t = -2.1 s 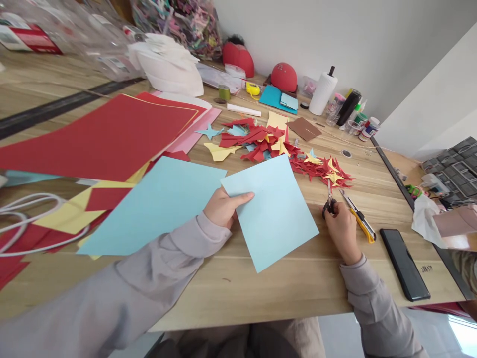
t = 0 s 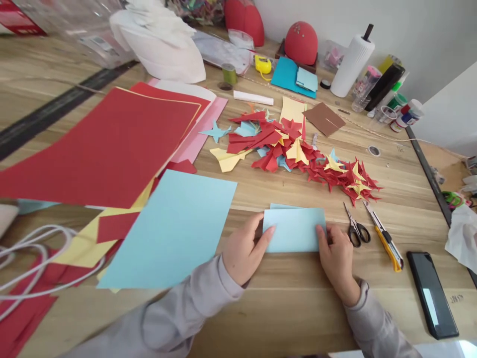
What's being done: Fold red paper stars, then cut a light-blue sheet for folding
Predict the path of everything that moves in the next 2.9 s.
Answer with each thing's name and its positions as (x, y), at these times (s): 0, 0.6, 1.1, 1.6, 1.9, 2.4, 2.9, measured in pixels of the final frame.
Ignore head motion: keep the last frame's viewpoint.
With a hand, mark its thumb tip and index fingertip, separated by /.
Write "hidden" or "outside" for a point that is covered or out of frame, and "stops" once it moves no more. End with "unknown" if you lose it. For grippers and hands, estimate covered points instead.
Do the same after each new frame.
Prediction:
left hand: (274, 227)/(271, 223) (270, 237)/(279, 220) (297, 251)/(298, 225) stops
right hand: (319, 228)/(320, 235) (320, 228)/(321, 222) stops

